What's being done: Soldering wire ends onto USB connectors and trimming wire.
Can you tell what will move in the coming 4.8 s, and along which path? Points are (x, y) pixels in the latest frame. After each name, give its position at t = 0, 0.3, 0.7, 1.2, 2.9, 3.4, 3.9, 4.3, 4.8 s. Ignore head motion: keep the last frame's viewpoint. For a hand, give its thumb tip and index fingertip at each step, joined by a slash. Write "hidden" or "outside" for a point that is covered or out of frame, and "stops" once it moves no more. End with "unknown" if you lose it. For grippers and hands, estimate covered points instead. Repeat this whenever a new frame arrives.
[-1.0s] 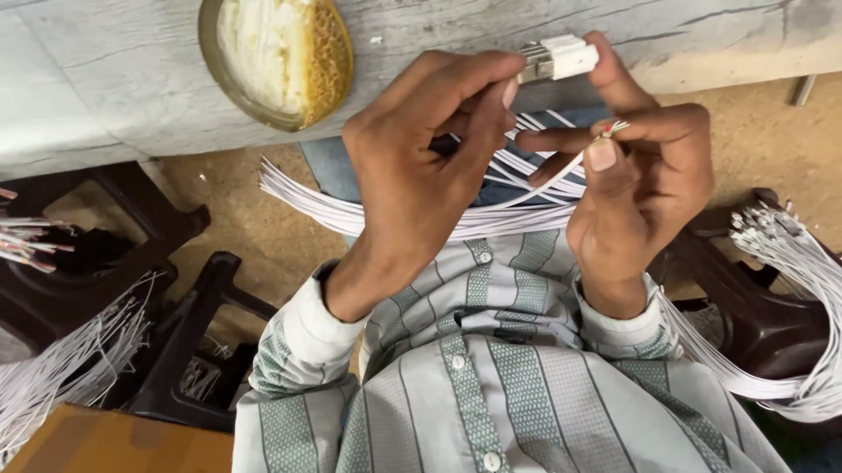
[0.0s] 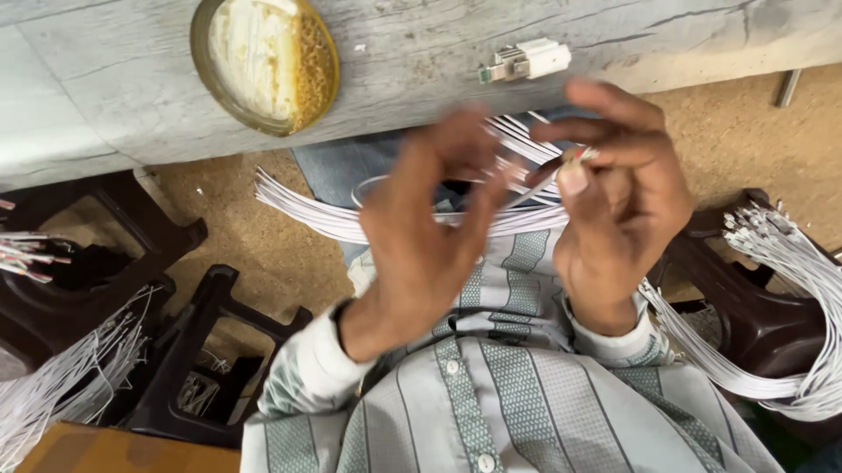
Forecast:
white cable with stripped colored wire ends: (537, 188) (535, 214) (521, 233) (503, 238) (249, 187) (249, 176) (438, 171) (446, 144) (462, 133)
left hand: (504, 165)/(481, 116) (521, 224)/(515, 202) (515, 248)/(505, 231) (498, 253)/(488, 241) (273, 144)/(294, 116) (292, 139)/(304, 125) (469, 159)/(457, 137) (457, 133)/(456, 113) (467, 134)/(463, 116)
right hand: (571, 166)/(581, 151) (566, 202)/(575, 185) (549, 219)/(563, 201) (526, 227)/(538, 211) unknown

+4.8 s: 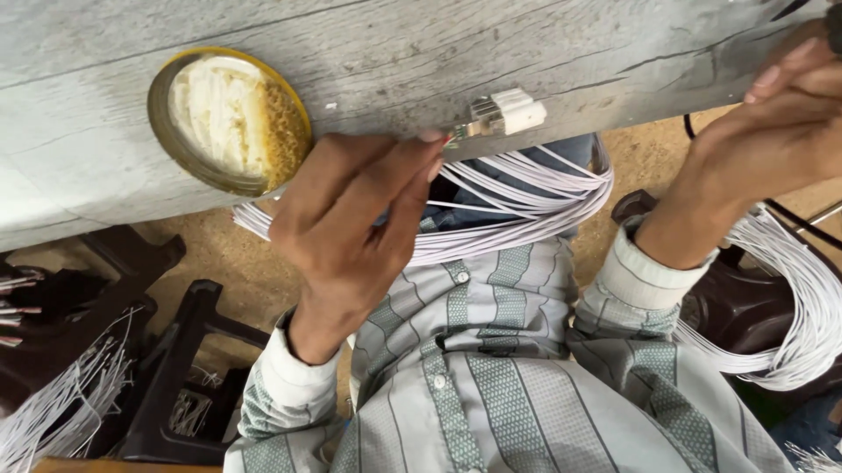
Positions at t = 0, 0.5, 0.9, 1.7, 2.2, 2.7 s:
white cable with stripped colored wire ends: (428, 154) (372, 178) (375, 176) (374, 177) (377, 177) (384, 177)
black-handled soldering iron: (834, 29) (611, 247) (573, 247) (548, 251) stops
left hand: (435, 153)/(427, 138) (443, 149)/(449, 128) (440, 149)/(448, 124) (438, 153)/(443, 125) (429, 156)/(436, 127) (421, 161)/(436, 130)
right hand: outside/(789, 108) (610, 258)/(661, 239) (559, 266)/(617, 231) (544, 261)/(572, 237) (530, 259)/(549, 237) (532, 268)/(563, 244)

